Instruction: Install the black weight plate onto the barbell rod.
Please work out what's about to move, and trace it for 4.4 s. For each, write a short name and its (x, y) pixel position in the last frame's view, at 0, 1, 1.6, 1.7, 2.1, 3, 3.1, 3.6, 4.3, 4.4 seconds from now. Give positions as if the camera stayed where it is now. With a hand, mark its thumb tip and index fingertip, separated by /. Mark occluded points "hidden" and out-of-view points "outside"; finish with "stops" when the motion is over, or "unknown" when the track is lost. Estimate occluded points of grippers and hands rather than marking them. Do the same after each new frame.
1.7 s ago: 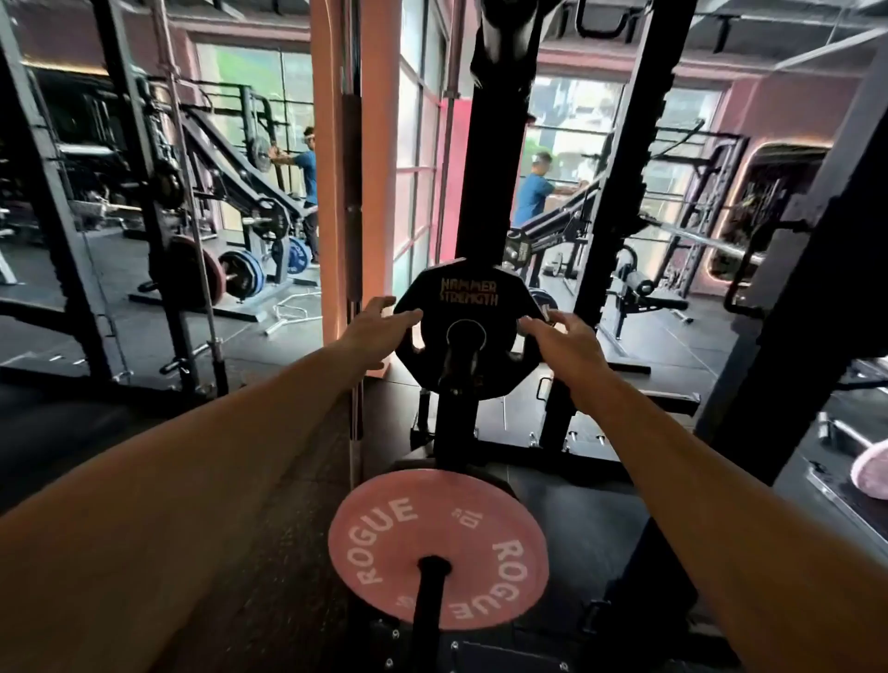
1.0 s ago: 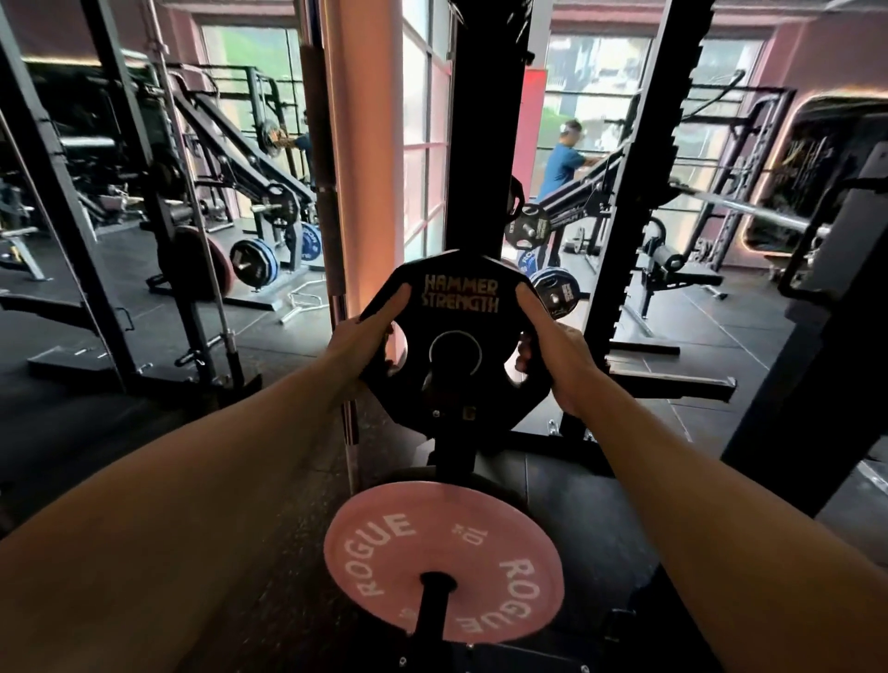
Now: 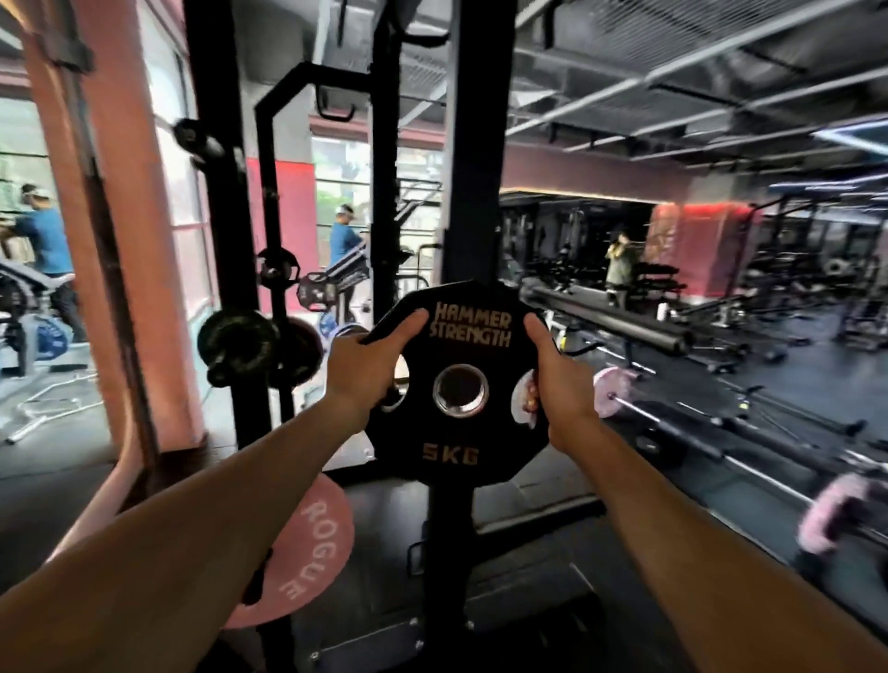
black Hammer Strength 5 kg weight plate: (461, 384) (683, 345) (676, 342) (671, 343) (652, 335) (556, 303) (549, 300) (531, 296) stops
left hand: (437, 313)/(413, 353) (686, 292)/(680, 324) (684, 296)/(663, 325) (684, 298)/(656, 322) (665, 291)/(653, 314) (546, 270)/(544, 290) (538, 270)/(539, 289) (520, 270)/(520, 283) (561, 241)/(533, 248) (551, 248)/(527, 260)
right hand: (538, 318)/(552, 381) (753, 294)/(746, 334) (734, 285)/(724, 321) (731, 286)/(723, 325) (706, 287)/(692, 319) (588, 268)/(589, 292) (579, 266)/(584, 290) (563, 262)/(570, 284) (602, 233)/(592, 248) (598, 235)/(589, 244)

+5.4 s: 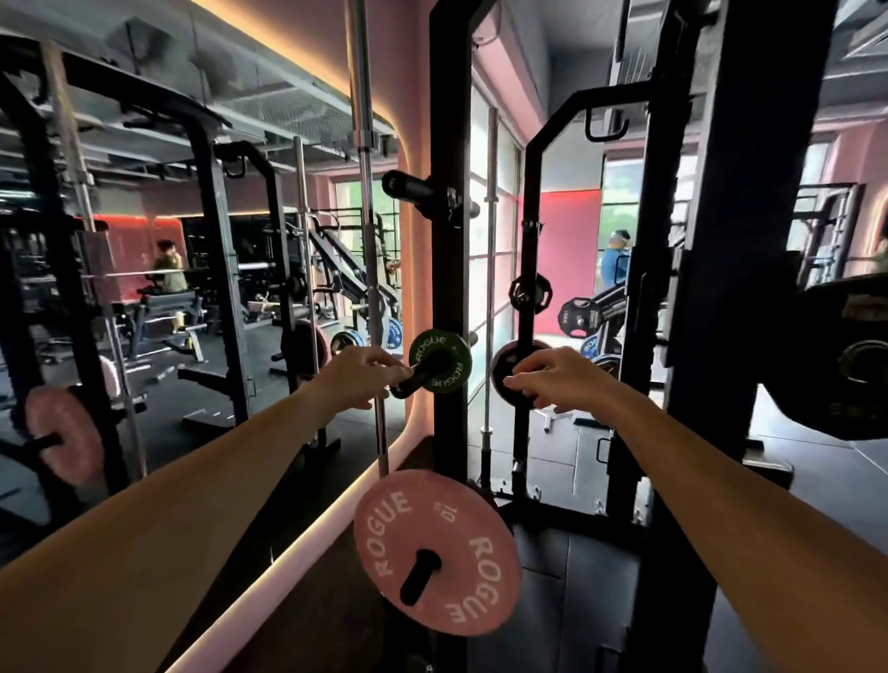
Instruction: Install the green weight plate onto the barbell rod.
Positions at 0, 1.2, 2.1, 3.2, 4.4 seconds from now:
green Rogue weight plate: (440, 361) (436, 359) (410, 376) outside outside
left hand: (408, 369)/(405, 369) (420, 352)/(417, 343) (392, 363)/(389, 342) outside outside/(870, 349)
right hand: (505, 377)/(511, 378) (443, 355)/(462, 349) (435, 365)/(451, 355) outside outside

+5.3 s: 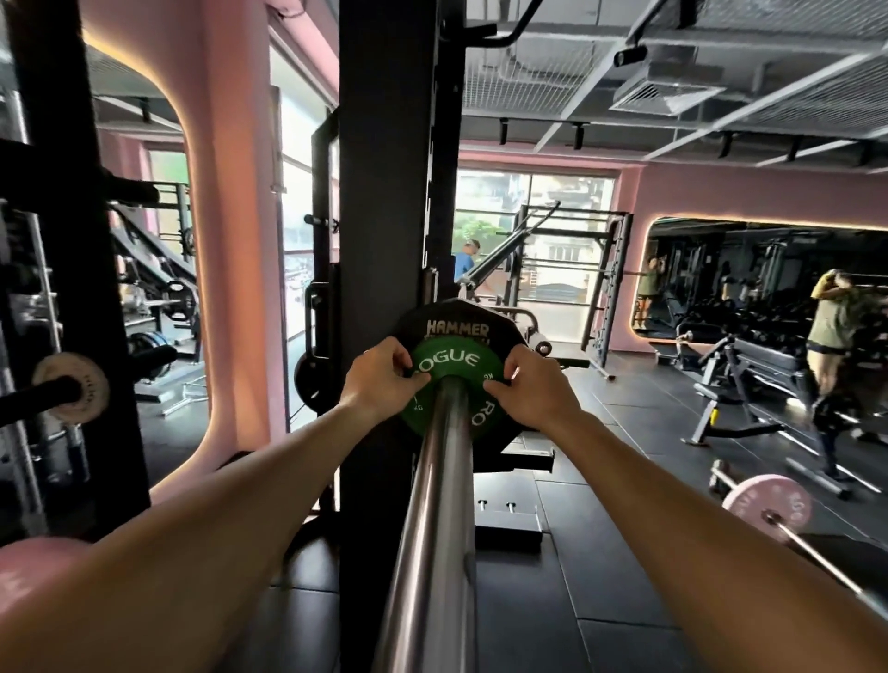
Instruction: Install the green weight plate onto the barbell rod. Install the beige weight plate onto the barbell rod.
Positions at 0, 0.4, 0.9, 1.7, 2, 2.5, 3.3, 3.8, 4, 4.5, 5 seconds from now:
small beige Rogue weight plate: (71, 387) (71, 387) (71, 387) (71, 387) (61, 387) (97, 391) outside outside outside outside outside
left hand: (429, 375)/(407, 370) (345, 335)/(338, 342) outside outside outside (42, 364)/(40, 375) outside outside outside outside outside
right hand: (483, 383)/(507, 378) (395, 339)/(413, 348) outside outside (24, 366)/(62, 356) (62, 369)/(92, 377) outside outside outside outside outside

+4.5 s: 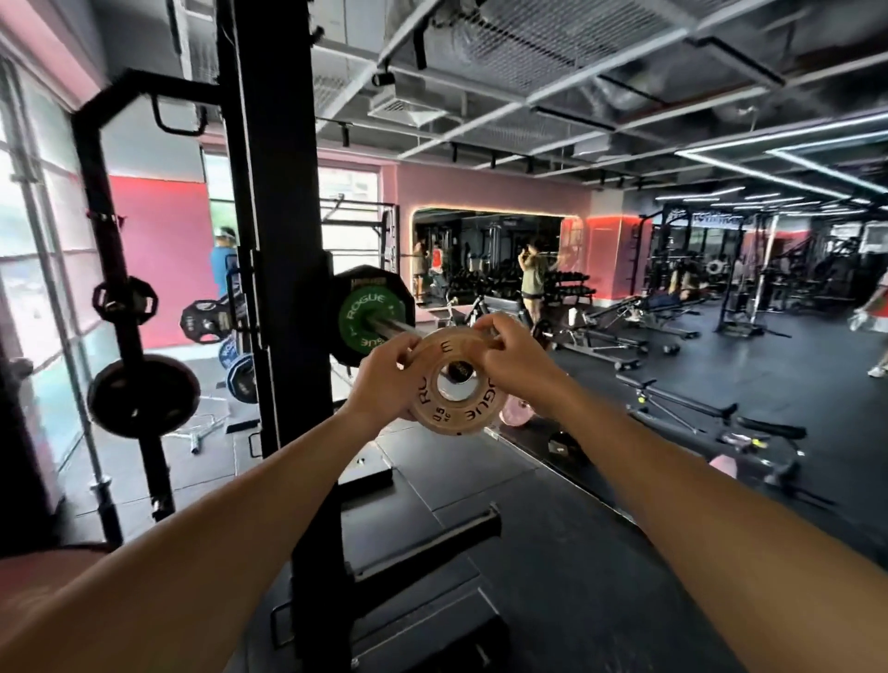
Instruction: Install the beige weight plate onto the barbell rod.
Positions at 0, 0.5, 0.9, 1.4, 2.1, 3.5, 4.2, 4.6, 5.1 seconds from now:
small beige Rogue weight plate: (457, 380) (462, 368) (446, 361) (412, 343) (384, 328) (373, 317) stops
left hand: (437, 346)/(434, 356) (449, 343)/(446, 346) (440, 333)/(432, 339) (406, 317)/(396, 313) (380, 310)/(363, 305) (314, 273)/(306, 271) outside outside outside
right hand: (471, 346)/(468, 332) (479, 337)/(476, 330) (463, 329)/(464, 324) (426, 317)/(429, 314) (395, 307)/(398, 301) (356, 272)/(361, 273) (131, 311)/(149, 311) outside outside

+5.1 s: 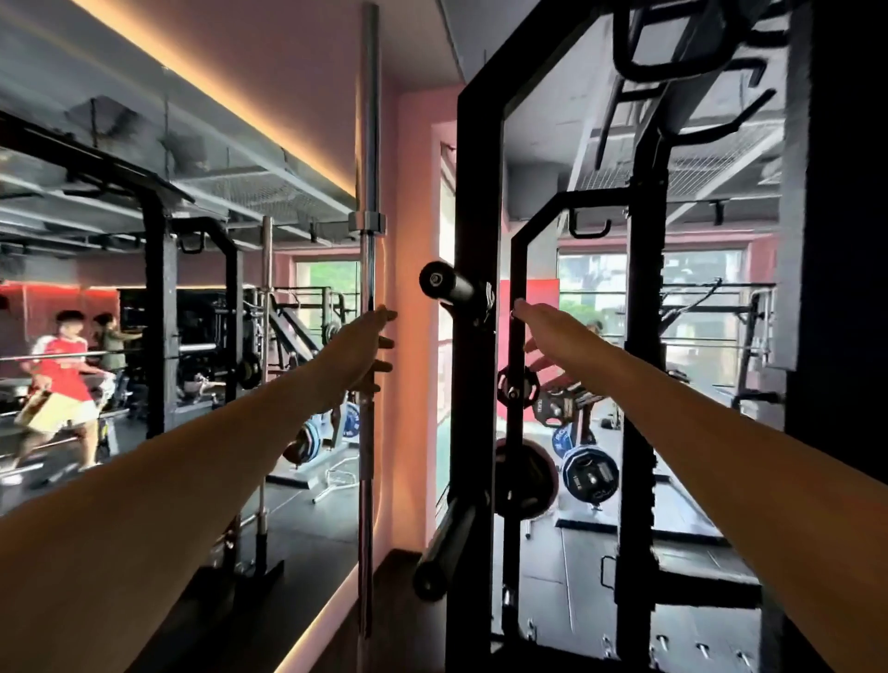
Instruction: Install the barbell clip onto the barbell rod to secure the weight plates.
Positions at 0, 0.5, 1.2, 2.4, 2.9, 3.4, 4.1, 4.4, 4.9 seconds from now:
black barbell clip: (475, 303) (465, 308) (431, 287) hidden hidden hidden outside outside outside
left hand: (386, 306)/(403, 319) (412, 256)/(452, 280) (349, 235)/(413, 259) unknown
right hand: (519, 299)/(517, 316) (483, 259)/(474, 282) (464, 265)/(447, 262) unknown

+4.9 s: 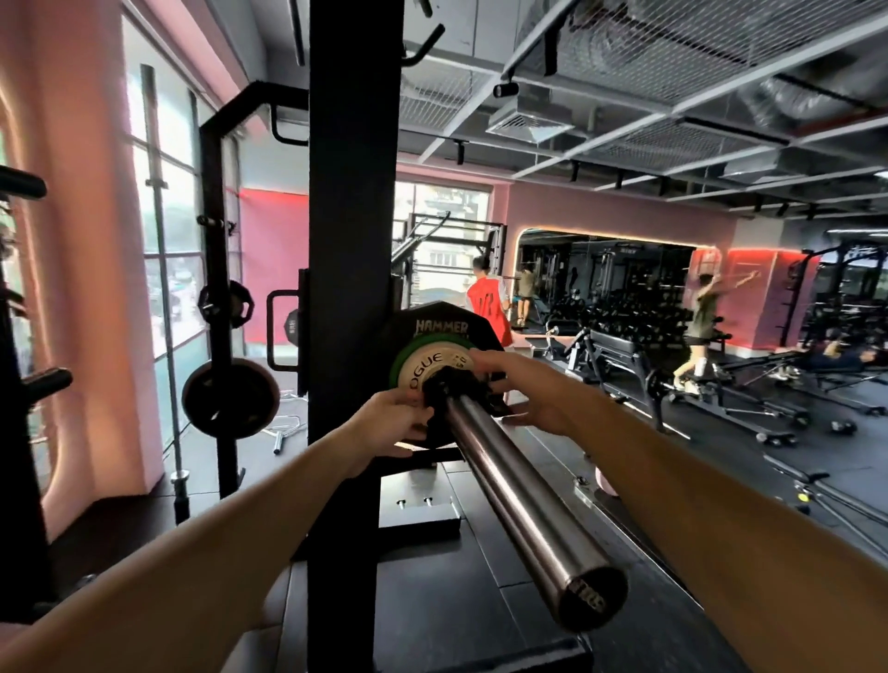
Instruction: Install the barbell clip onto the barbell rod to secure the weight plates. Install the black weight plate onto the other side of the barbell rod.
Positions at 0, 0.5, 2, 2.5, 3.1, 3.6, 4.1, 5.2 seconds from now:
black barbell clip: (452, 400) (465, 384) (461, 389) (468, 386) (461, 388) (453, 390) hidden hidden
left hand: (432, 409)/(432, 404) (440, 370)/(441, 401) (456, 368)/(442, 379) (453, 369)/(433, 372) (453, 372)/(424, 375) (489, 321)/(471, 322) (790, 395)/(762, 379) (724, 380)/(707, 372)
right hand: (467, 355)/(467, 374) (473, 330)/(473, 335) (470, 358)/(471, 355) (477, 354)/(472, 366) (442, 351)/(441, 373) (525, 333)/(533, 339) (858, 443)/(850, 425) (761, 377)/(750, 366)

